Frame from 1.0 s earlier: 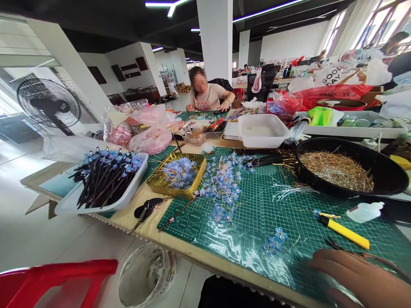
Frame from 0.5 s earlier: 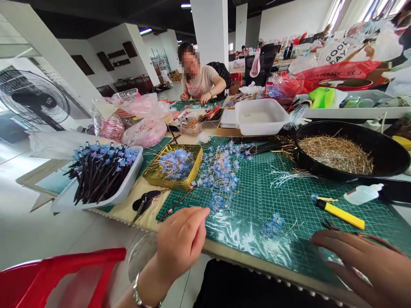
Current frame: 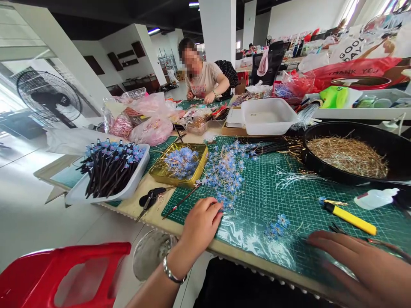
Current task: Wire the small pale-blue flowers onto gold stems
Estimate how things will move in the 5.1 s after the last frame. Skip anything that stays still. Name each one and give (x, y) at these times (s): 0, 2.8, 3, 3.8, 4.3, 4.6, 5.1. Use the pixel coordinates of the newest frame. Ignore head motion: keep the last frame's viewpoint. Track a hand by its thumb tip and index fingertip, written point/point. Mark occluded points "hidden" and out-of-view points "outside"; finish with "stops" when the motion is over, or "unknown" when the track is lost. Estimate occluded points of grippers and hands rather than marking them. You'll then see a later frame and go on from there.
left hand: (217, 211)/(222, 205) (231, 234)/(244, 227) (222, 222)/(233, 215) (223, 182)/(223, 169) (219, 185)/(219, 177) (212, 185)/(216, 179) (189, 212)/(192, 202)

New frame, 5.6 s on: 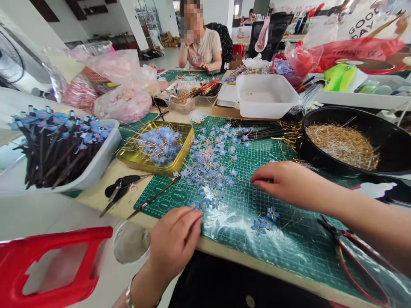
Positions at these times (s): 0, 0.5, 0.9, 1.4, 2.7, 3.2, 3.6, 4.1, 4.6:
small pale-blue flower with gold wire: (272, 214) (272, 214) (272, 214) (272, 214) (272, 214) (275, 214) (313, 222) outside outside
left hand: (193, 218)/(199, 214) (202, 207)/(211, 202) (191, 175)/(199, 174) (204, 179)/(212, 180) (240, 182)/(239, 187) (272, 211)/(269, 211) (303, 219)/(302, 217) (238, 263)/(246, 264) outside
right hand: (255, 180)/(253, 185) (233, 180)/(232, 174) (213, 171)/(215, 168) (209, 177)/(210, 171) (270, 196)/(277, 202) (374, 267)/(364, 270) (324, 244)/(328, 234) outside outside

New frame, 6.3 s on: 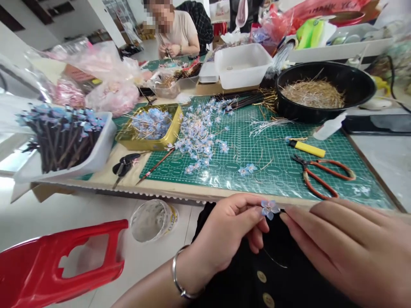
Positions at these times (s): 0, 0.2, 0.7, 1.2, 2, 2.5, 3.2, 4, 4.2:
small pale-blue flower with gold wire: (270, 209) (272, 213) (271, 217) (270, 219) (271, 225) (274, 227) (269, 229) (269, 230) (271, 227)
left hand: (266, 207)/(272, 206) (270, 211)/(275, 211) (270, 215)/(274, 214) (271, 217)/(275, 217) (272, 226)/(272, 231) (270, 222)/(273, 225) (277, 239)/(264, 232) (276, 238)/(264, 239) (269, 228)/(259, 230)

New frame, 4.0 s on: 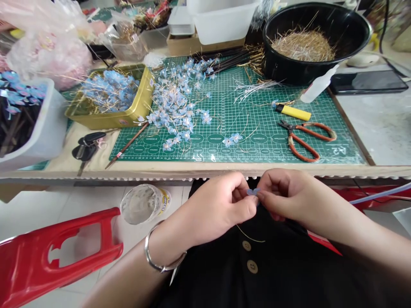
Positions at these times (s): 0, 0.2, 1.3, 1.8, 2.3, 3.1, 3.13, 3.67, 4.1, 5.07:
small pale-blue flower with gold wire: (253, 193) (255, 190) (230, 155) (220, 158) (217, 148) (225, 160) (225, 159) (227, 167) (235, 184) (245, 196)
left hand: (260, 201)/(248, 203) (254, 192)/(244, 195) (228, 158)/(219, 164) (218, 162)/(210, 172) (217, 154)/(211, 165) (225, 164)/(215, 173) (225, 164)/(214, 174) (225, 168)/(215, 178) (233, 189)/(222, 196) (246, 198)/(235, 210)
right hand: (255, 198)/(264, 203) (257, 193)/(263, 195) (259, 192)/(253, 205) (256, 190)/(248, 201) (252, 193)/(245, 193) (246, 189)/(249, 196) (249, 182)/(247, 191) (268, 206)/(256, 185) unknown

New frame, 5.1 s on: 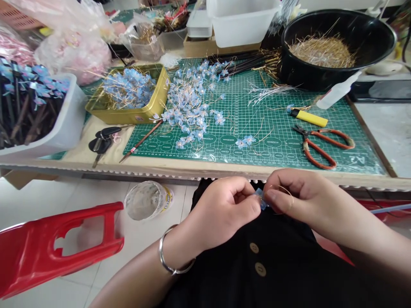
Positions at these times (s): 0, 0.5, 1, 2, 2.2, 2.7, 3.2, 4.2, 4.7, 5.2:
small pale-blue flower with gold wire: (261, 199) (262, 200) (257, 188) (259, 188) (258, 186) (257, 181) (259, 186) (278, 205) (281, 213) (275, 212)
left hand: (262, 201)/(251, 212) (265, 207)/(253, 214) (258, 188)/(245, 203) (260, 188)/(252, 203) (258, 188)/(252, 203) (248, 188)/(247, 197) (248, 191)/(251, 197) (264, 204)/(271, 210) (269, 211)/(270, 226) (267, 214)/(266, 226)
right hand: (260, 190)/(271, 205) (274, 201)/(264, 211) (300, 194)/(284, 180) (270, 196)/(284, 220) (269, 196)/(288, 222) (264, 195)/(279, 218) (263, 190)/(272, 212) (276, 182)/(271, 196) (264, 180)/(270, 195) (273, 158)/(280, 163)

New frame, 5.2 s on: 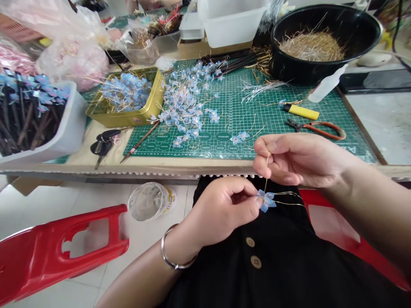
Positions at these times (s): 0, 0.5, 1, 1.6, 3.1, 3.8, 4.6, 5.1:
small pale-blue flower with gold wire: (265, 200) (264, 210) (257, 201) (259, 171) (256, 180) (255, 176) stops
left hand: (258, 203)/(256, 213) (258, 211)/(253, 217) (255, 205)/(244, 206) (266, 179)/(256, 169) (255, 184)/(246, 188) (255, 180)/(253, 182) (249, 183)/(247, 185) (254, 181)/(250, 186)
right hand: (262, 150)/(268, 154) (252, 158)/(261, 162) (262, 167)/(259, 179) (260, 168)/(266, 176) unknown

